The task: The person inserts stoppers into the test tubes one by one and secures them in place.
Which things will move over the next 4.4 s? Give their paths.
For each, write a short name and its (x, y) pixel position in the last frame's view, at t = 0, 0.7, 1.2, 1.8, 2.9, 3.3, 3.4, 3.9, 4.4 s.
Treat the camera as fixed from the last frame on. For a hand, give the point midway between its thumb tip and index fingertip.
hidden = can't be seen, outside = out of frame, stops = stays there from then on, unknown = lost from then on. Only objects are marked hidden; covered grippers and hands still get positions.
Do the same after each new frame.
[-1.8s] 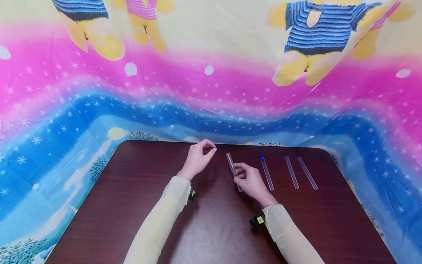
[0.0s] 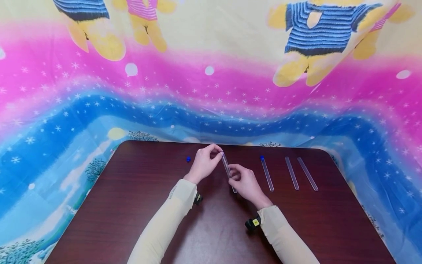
right hand: (230, 173) (229, 171) (229, 169) (228, 167) (229, 166) (228, 165) (229, 165) stops

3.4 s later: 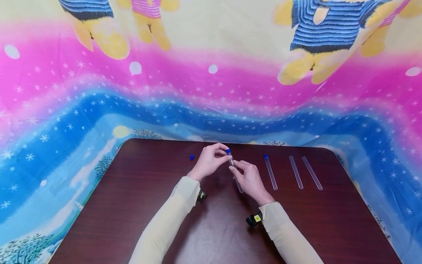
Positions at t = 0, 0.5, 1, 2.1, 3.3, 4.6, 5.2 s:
clear test tube: (235, 172) (236, 172) (236, 170) (244, 162) (258, 165) (274, 167) (278, 169)
blue stopper: (228, 151) (229, 152) (229, 148) (238, 140) (253, 143) (269, 146) (273, 147)
left hand: (233, 154) (233, 154) (233, 152) (228, 138) (212, 139) (200, 148) (198, 153)
right hand: (231, 165) (232, 164) (232, 161) (240, 154) (256, 156) (273, 157) (277, 158)

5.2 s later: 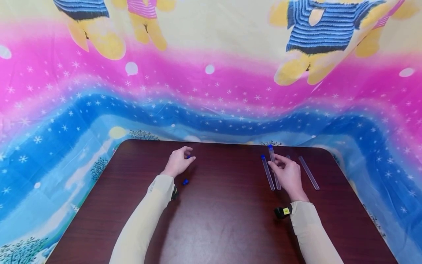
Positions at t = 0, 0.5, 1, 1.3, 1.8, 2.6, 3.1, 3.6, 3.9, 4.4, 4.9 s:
clear test tube: (275, 169) (279, 171) (280, 175) stops
blue stopper: (270, 147) (273, 151) (275, 155) (275, 155) stops
blue stopper: (189, 156) (189, 156) (189, 156) (189, 158) (190, 157) (191, 158) (193, 158) (194, 156) (194, 155) (197, 154) (200, 152)
left hand: (195, 153) (194, 156) (194, 157) (194, 157) (194, 157) (194, 159) (195, 159) (196, 157) (198, 155) (202, 154) (205, 152)
right hand: (274, 158) (278, 162) (279, 165) stops

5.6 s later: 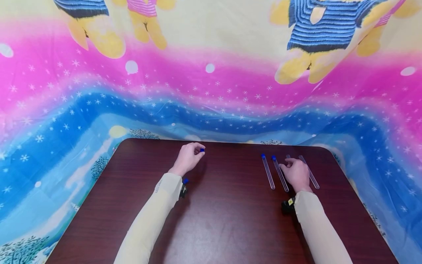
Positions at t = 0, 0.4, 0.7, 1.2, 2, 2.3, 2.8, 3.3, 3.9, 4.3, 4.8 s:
clear test tube: (288, 157) (288, 157) (288, 157) (292, 169) (293, 167) (291, 165) (286, 162) (283, 162) (275, 162) (268, 161) (261, 162)
right hand: (286, 163) (293, 164) (296, 167) (296, 170) (295, 166) (293, 164) (288, 160) (283, 158) (275, 157) (269, 158) (262, 159)

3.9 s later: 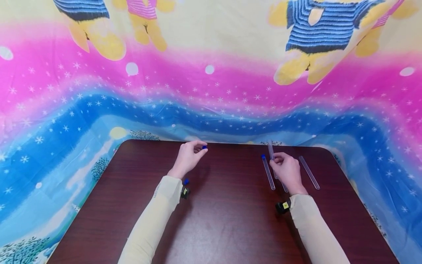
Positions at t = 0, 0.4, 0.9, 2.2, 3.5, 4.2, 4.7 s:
clear test tube: (273, 161) (267, 161) (260, 162) (242, 167) (233, 171) stops
blue stopper: (205, 147) (206, 147) (207, 146) (212, 143) (219, 146) (221, 148) (222, 149)
left hand: (209, 147) (210, 146) (212, 146) (217, 144) (223, 146) (226, 148) (228, 150)
right hand: (275, 158) (269, 159) (261, 160) (244, 167) (234, 171) stops

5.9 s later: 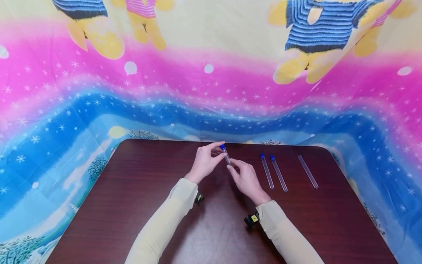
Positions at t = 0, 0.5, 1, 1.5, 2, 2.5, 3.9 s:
clear test tube: (231, 168) (232, 167) (232, 168) (234, 168) (235, 168) (236, 165) (259, 160)
blue stopper: (223, 147) (223, 147) (224, 148) (226, 149) (227, 148) (228, 146) (253, 139)
left hand: (228, 148) (228, 149) (229, 149) (231, 149) (232, 149) (233, 148) (212, 147)
right hand: (229, 163) (230, 162) (230, 162) (230, 162) (231, 161) (233, 159) (256, 155)

